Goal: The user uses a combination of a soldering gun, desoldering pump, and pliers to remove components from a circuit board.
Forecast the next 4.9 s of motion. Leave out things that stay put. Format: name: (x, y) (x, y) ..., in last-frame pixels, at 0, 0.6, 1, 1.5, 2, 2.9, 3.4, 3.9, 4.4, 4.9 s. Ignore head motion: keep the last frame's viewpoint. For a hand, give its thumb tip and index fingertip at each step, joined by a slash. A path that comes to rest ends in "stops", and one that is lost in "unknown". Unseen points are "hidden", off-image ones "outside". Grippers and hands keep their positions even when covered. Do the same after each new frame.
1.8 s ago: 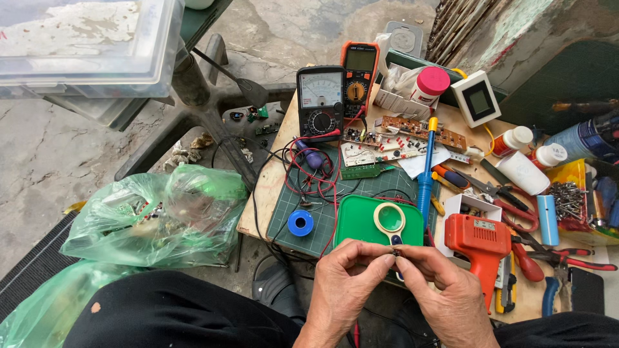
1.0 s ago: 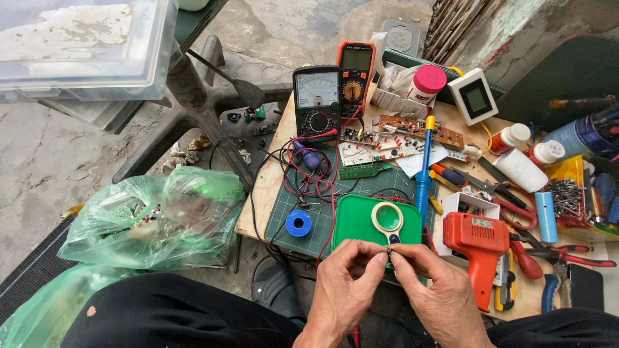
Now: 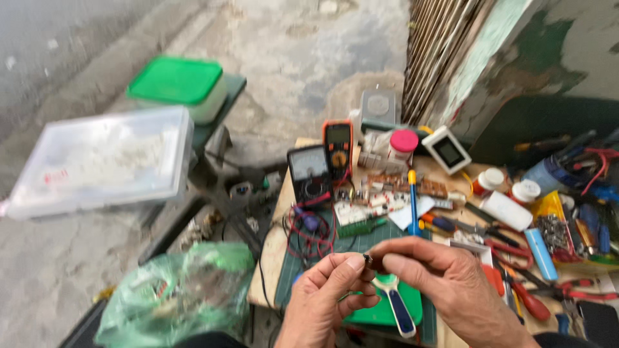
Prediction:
tiny black electronic component: (368, 259) (428, 177) (425, 181) (410, 183) (408, 184) (409, 183) (408, 186) (408, 189) (410, 190) (368, 154)
left hand: (358, 261)/(365, 264) (423, 177)/(428, 185) (424, 181)/(423, 188) (407, 182)/(409, 180) (403, 181)/(404, 181) (400, 186)/(409, 177) (402, 188)/(412, 177) (412, 193)/(412, 184) (413, 190)/(408, 186) (365, 159)/(366, 157)
right hand: (389, 263)/(373, 257) (438, 189)/(431, 181) (434, 190)/(428, 187) (415, 193)/(411, 192) (414, 188)/(401, 190) (413, 188)/(407, 190) (414, 189)/(406, 191) (414, 193)/(404, 193) (414, 199)/(407, 200) (432, 196)/(418, 198)

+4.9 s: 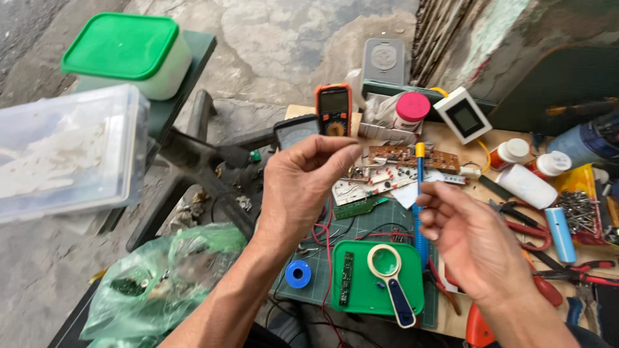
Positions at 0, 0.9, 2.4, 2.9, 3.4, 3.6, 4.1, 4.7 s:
tiny black electronic component: (361, 145) hidden hidden hidden hidden hidden hidden (407, 159)
red and black multimeter probes: hidden outside outside outside (567, 217) (542, 203) (473, 163) (420, 178)
left hand: (357, 152)/(358, 149) (258, 158)/(260, 155) (211, 146)/(213, 148) (255, 162)/(253, 163) (283, 197)/(277, 196) (291, 208)/(288, 205) (332, 183)/(330, 183) (404, 167)/(398, 159)
right hand: (440, 188)/(424, 188) (344, 347)/(362, 342) outside/(457, 288) (545, 279)/(525, 271) unknown

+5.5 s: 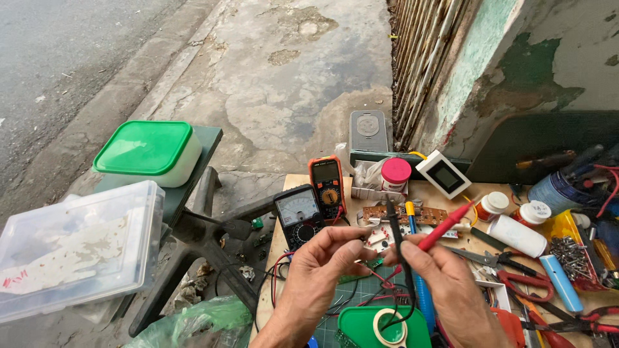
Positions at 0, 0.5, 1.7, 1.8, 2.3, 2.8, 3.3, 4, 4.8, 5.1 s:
tiny black electronic component: (366, 239) (354, 236) (386, 255) (384, 263) (381, 269) (378, 268) (376, 268) (378, 272) (381, 277) (381, 278)
red and black multimeter probes: (418, 246) (407, 246) (412, 251) (408, 256) (403, 262) (402, 265) (395, 269) (401, 269) stops
left hand: (359, 245)/(365, 236) (350, 242)/(352, 233) (375, 265)/(377, 255) (377, 273)/(379, 260) (378, 279)/(378, 267) (373, 278)/(375, 269) (367, 275)/(371, 268) (371, 279)/(377, 271) (376, 284)/(382, 276) (377, 285)/(384, 279)
right hand: (406, 249)/(390, 251) (403, 257)/(390, 236) (398, 256)/(401, 276) (393, 261)/(396, 280) (386, 271)/(387, 286) (384, 273)/(384, 281) (387, 272)/(383, 290) (385, 271)/(385, 287) (385, 279)/(386, 273) (386, 281)/(385, 273)

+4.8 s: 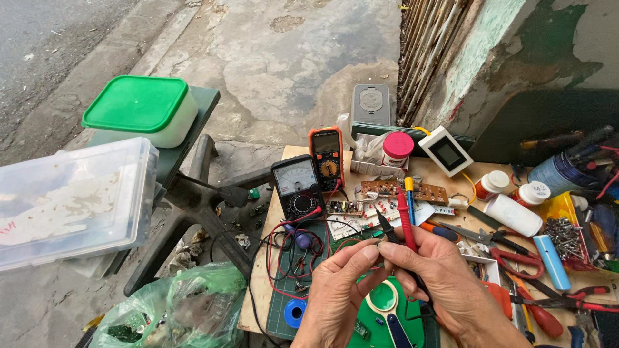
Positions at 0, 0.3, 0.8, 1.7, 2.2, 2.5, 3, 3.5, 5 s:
tiny black electronic component: (378, 245) (379, 245) (382, 250) (365, 238) (369, 239) (370, 242) (371, 242) (368, 241) (367, 244)
red and black multimeter probes: (400, 239) (401, 239) (404, 242) (407, 245) (393, 256) (392, 257) (393, 258) (386, 255) (390, 263)
left hand: (373, 251)/(379, 244) (374, 252)/(381, 246) (378, 255)/(384, 249) (360, 244)/(364, 238) (361, 244)/(367, 241) (362, 246)/(369, 243) (364, 245)/(372, 244) (362, 244)/(367, 243) (360, 249)/(364, 244)
right hand: (382, 246)/(383, 241) (383, 248)/(383, 241) (387, 252)/(384, 249) (404, 253)/(391, 240) (386, 267)/(379, 240) (387, 269)/(376, 246) (389, 270)/(379, 245) (386, 267)/(375, 247) (379, 263)/(371, 244)

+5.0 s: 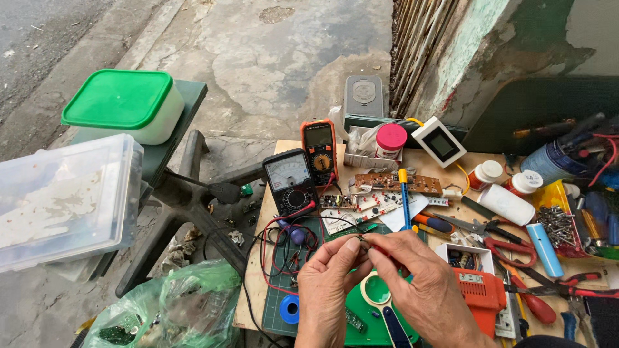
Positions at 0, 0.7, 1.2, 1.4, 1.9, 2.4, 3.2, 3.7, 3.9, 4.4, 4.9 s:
tiny black electronic component: (361, 238) (360, 239) (360, 240) (360, 242) (358, 244) (358, 245) (345, 242) (316, 260) (309, 264) hidden hidden
red and black multimeter probes: (385, 256) (388, 266) (389, 268) (389, 269) (385, 271) (384, 271) (389, 267) (452, 277) (450, 281) (426, 283) (429, 290)
left hand: (354, 243)/(358, 238) (354, 245)/(358, 239) (353, 247)/(359, 240) (354, 248)/(359, 240) (350, 247)/(357, 247) (349, 248)/(355, 246) (340, 245)/(342, 246) (310, 267)/(312, 262) (302, 271)/(309, 266) (346, 288)/(345, 287) (321, 284)/(323, 272)
right hand: (373, 257)/(365, 238) (370, 256)/(364, 236) (371, 257)/(365, 238) (371, 259)/(365, 239) (369, 261)/(362, 243) (367, 262)/(361, 242) (371, 265)/(368, 244) (437, 234)/(431, 224) (435, 241)/(430, 229) (395, 273)/(387, 261) (397, 268)/(393, 256)

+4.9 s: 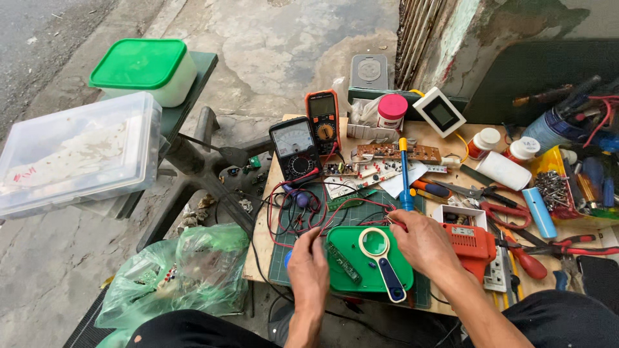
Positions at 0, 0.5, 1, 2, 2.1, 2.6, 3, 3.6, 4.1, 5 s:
red and black multimeter probes: (421, 242) (410, 241) (399, 240) stops
narrow green and brown circuit board: (342, 263) (341, 264) (338, 257) (337, 253) (337, 253) (330, 250) (327, 253) (327, 254) (330, 252) (332, 251)
left hand: (321, 241)/(324, 231) (328, 247)/(325, 248) (325, 245)/(324, 247) (321, 245)/(330, 246) (322, 245)/(330, 247) (332, 243)/(337, 233) (330, 244)/(337, 237) (329, 244)/(336, 237) (330, 244)/(333, 236) (330, 249)/(329, 235)
right hand: (392, 225)/(389, 217) (382, 237)/(381, 223) (370, 266)/(362, 260) (374, 266)/(367, 258) (375, 265)/(368, 258) (363, 274)/(357, 255) (359, 281)/(355, 260) (354, 285)/(354, 265) (362, 280)/(367, 254) (369, 271)/(371, 256)

